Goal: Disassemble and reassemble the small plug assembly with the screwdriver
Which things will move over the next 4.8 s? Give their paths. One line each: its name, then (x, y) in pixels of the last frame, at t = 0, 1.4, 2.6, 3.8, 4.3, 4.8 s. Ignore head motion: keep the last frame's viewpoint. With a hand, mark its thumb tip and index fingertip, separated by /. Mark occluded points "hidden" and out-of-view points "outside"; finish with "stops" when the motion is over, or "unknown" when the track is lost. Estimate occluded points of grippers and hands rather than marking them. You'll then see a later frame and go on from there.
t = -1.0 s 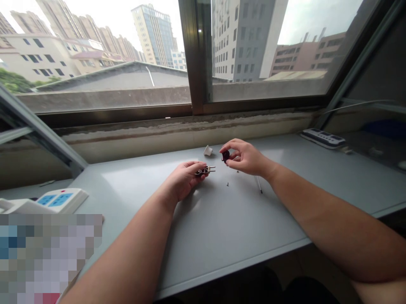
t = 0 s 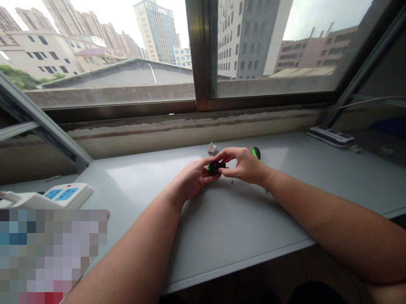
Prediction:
tiny metal fastener: hidden hidden hidden (237, 165) (220, 170) hidden
left hand: (216, 160)/(219, 161) (216, 159)/(215, 158) (226, 164)/(220, 157) (225, 178)/(212, 170) (226, 181)/(222, 171) (228, 178)/(222, 171)
right hand: (220, 171)/(215, 163) (221, 167)/(221, 162) (227, 164)/(224, 156) (241, 168)/(239, 169) (226, 173)/(222, 174) (225, 173)/(220, 172)

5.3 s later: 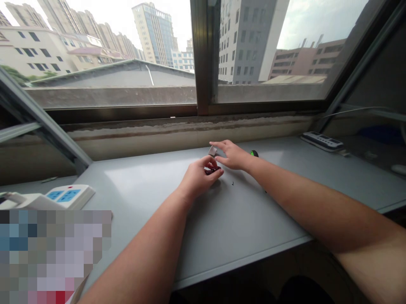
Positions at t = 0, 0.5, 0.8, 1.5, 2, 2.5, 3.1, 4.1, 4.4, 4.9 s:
white round socket: (213, 151) (225, 155) (228, 165) (227, 170) (229, 170) (230, 169) (230, 164) stops
left hand: (225, 171)/(216, 170) (229, 179)/(219, 167) (229, 180)/(219, 168) (231, 183)/(222, 171) (229, 182)/(226, 171) (230, 178)/(228, 168) (231, 173)/(227, 165) (232, 172)/(225, 167) (233, 170)/(225, 165) (234, 172)/(232, 160)
right hand: (216, 158)/(210, 144) (226, 161)/(228, 160) (231, 174)/(224, 159) (231, 179)/(223, 168) (232, 179)/(226, 167) (232, 179)/(230, 167) (229, 176)/(224, 162) (228, 175)/(226, 163) (228, 171)/(230, 162) (225, 170)/(228, 164)

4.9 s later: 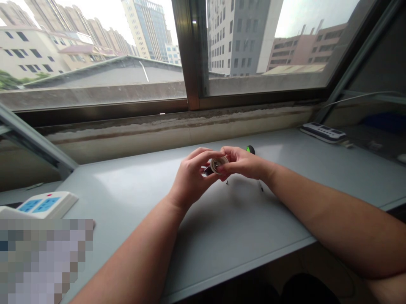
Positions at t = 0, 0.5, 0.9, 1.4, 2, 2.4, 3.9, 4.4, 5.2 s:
green and black screwdriver: (251, 152) (251, 152) (253, 149) (243, 132) (244, 132) (241, 137) (239, 154) (235, 158) (230, 150)
left hand: (226, 172)/(224, 159) (222, 173)/(215, 162) (222, 179)/(215, 168) (222, 179)/(220, 168) (222, 177)/(220, 168) (222, 179)/(221, 172) stops
right hand: (216, 171)/(220, 163) (248, 150)/(260, 145) (244, 144)/(248, 127) (243, 138)/(257, 96) (240, 136)/(258, 98) (232, 150)/(256, 105) (240, 159)/(247, 137) (261, 165)/(243, 136) (236, 161)/(257, 133)

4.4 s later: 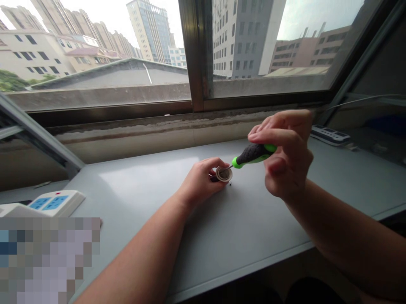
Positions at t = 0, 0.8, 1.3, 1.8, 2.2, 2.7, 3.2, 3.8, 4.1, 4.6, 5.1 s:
green and black screwdriver: (246, 157) (242, 150) (245, 155) (245, 154) (243, 154) (245, 155) (243, 155) (239, 154) (240, 150) (248, 148) (244, 152)
right hand: (269, 165)/(250, 137) (244, 161)/(265, 134) (245, 161)/(270, 145) (251, 168)/(269, 145) (247, 164)/(266, 145) (254, 168)/(267, 147) (257, 164)/(260, 147) (247, 166)/(254, 144) (237, 173)/(253, 136) (243, 165)/(270, 126) (240, 168)/(259, 133)

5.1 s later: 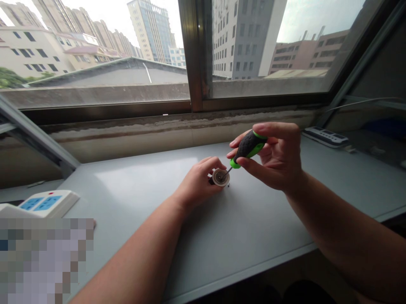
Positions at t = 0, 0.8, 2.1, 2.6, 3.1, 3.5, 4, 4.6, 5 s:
green and black screwdriver: (242, 154) (239, 166) (242, 165) (242, 162) stops
right hand: (238, 170)/(258, 135) (256, 171)/(254, 152) (245, 175)/(266, 159) (247, 172)/(272, 158) (260, 164)/(265, 152) (258, 166)/(265, 152) (271, 155)/(262, 151) (252, 168)/(271, 152) (254, 168)/(265, 151)

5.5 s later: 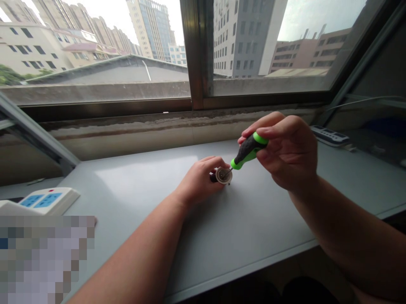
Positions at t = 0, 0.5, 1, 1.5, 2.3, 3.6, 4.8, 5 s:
dark plug body with metal prongs: (213, 178) (211, 175) (210, 162) (208, 155) (221, 175) (222, 175) stops
white round socket: (224, 175) (215, 168) (209, 166) (204, 164) hidden hidden hidden hidden
green and black screwdriver: (244, 154) (269, 125) (246, 175) (248, 176) (248, 176) (248, 167) (247, 129) (249, 130)
small metal screw: (228, 184) (228, 184) (228, 184) (228, 184) (230, 168) hidden hidden hidden
left hand: (224, 181)/(225, 177) (223, 173)/(223, 162) (209, 151)/(203, 162) (211, 157)/(207, 152) (221, 183)/(223, 170) (222, 184)/(232, 177) stops
right hand: (255, 158)/(262, 143) (279, 116)/(295, 85) (231, 167)/(230, 158) (233, 173)/(232, 168) (233, 168)/(230, 169) (242, 170)/(236, 154) (243, 138)/(263, 92) (239, 143)/(262, 91)

